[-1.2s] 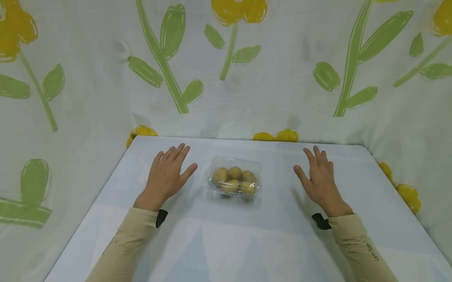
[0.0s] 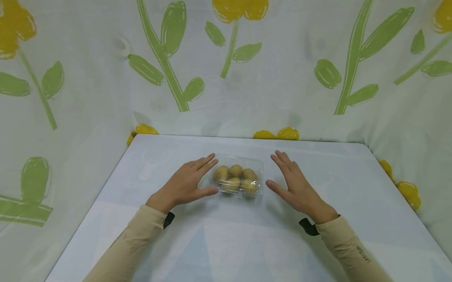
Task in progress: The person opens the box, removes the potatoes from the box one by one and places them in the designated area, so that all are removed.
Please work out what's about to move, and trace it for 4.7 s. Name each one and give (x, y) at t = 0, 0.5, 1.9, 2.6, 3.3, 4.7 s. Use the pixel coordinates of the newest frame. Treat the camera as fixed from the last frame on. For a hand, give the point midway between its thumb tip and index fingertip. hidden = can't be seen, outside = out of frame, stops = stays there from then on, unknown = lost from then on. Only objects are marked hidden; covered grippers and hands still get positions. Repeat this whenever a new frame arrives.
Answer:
right hand: (269, 169) (249, 184) stops

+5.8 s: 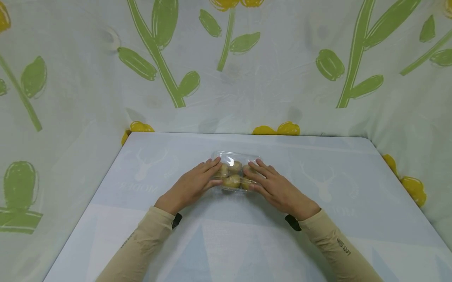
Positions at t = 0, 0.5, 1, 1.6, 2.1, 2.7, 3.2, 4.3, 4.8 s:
clear plastic box with hinged lid: (235, 172) (235, 171) (236, 171) (236, 168) (236, 165) (236, 162) (236, 159) stops
left hand: (220, 174) (220, 176) (221, 175) (219, 162) (214, 149) (211, 141) (212, 132) (211, 141) (212, 146)
right hand: (247, 179) (248, 180) (250, 177) (258, 167) (264, 159) (265, 146) (265, 139) (259, 149) (258, 155)

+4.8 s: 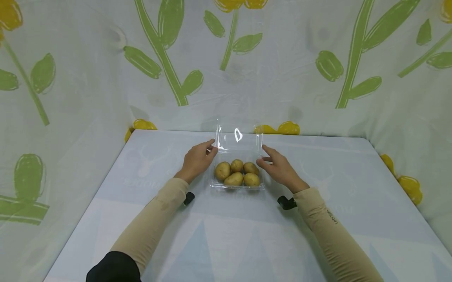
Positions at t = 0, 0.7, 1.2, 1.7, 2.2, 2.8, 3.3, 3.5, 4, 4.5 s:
left hand: (214, 143) (216, 148) (213, 148) (212, 162) (216, 174) (216, 174) unknown
right hand: (259, 153) (259, 156) (261, 155) (264, 153) (251, 154) (234, 162) (231, 166) stops

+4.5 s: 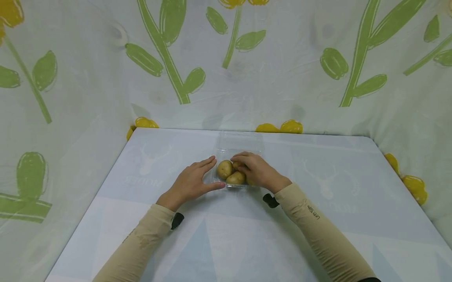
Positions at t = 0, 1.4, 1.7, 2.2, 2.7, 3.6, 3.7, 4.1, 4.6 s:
small yellow potato: (239, 165) (245, 157) (254, 153) (273, 151) (284, 156) (286, 159) stops
right hand: (233, 166) (245, 155) (255, 150) (276, 147) (287, 151) (288, 156) (288, 156) (291, 157) (293, 158)

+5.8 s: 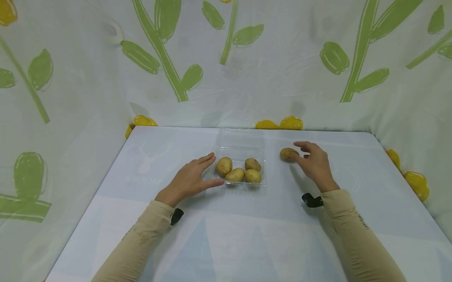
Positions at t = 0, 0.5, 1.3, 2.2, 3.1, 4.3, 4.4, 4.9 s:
right hand: (293, 150) (282, 148) (258, 163) (244, 174) stops

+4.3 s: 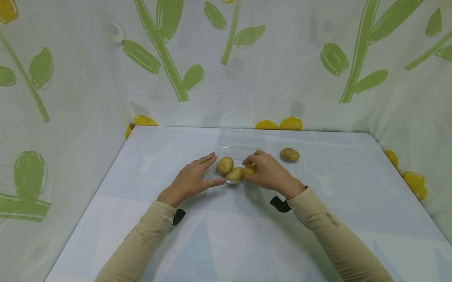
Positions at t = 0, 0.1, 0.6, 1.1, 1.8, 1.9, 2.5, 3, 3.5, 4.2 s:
small yellow potato: (251, 170) (251, 169) (252, 172) (249, 174) (248, 175) (249, 175) (270, 159) (292, 161) (313, 160) (314, 156)
right hand: (244, 172) (243, 172) (243, 174) (240, 175) (240, 176) (241, 175) (264, 159) (287, 161) (308, 159) (309, 155)

